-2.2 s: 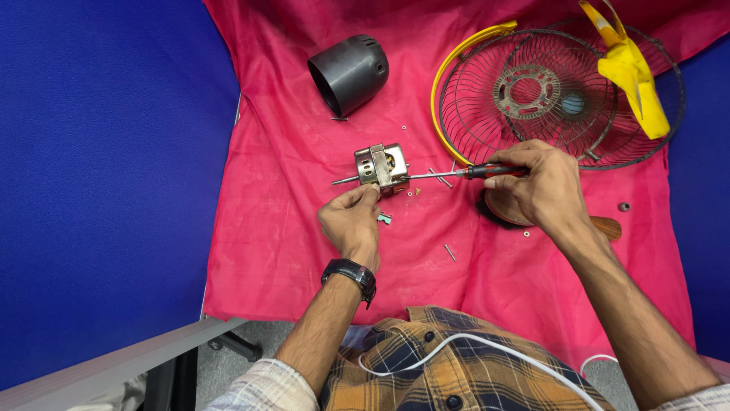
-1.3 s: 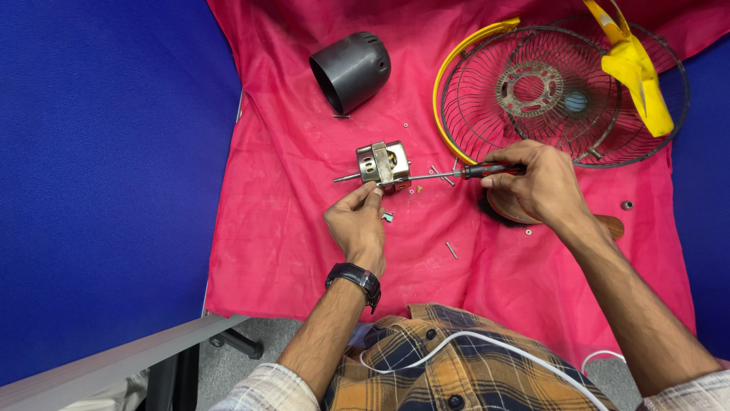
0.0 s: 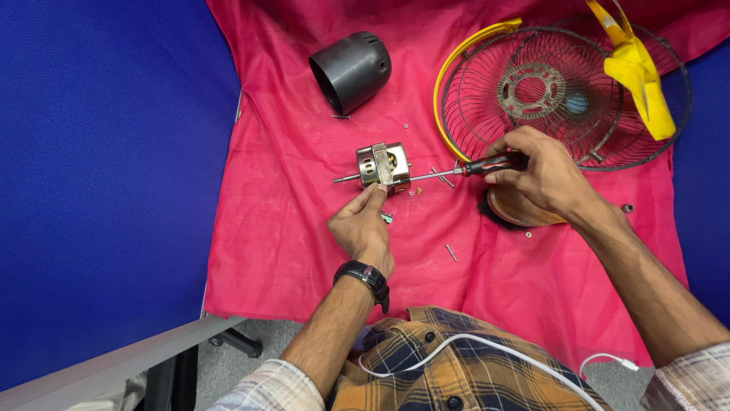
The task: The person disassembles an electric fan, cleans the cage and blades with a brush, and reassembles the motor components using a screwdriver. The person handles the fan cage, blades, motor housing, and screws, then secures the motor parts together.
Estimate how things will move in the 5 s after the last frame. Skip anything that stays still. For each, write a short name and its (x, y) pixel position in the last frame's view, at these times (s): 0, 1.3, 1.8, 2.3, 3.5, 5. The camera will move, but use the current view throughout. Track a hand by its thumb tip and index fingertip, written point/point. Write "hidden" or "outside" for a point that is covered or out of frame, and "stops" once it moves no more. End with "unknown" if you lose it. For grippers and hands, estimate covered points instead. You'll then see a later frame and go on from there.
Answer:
right hand: (490, 181)/(492, 157) (489, 176)/(490, 161) (488, 187)/(494, 162) (486, 183)/(490, 164) (481, 188)/(485, 170) (481, 186)/(491, 163)

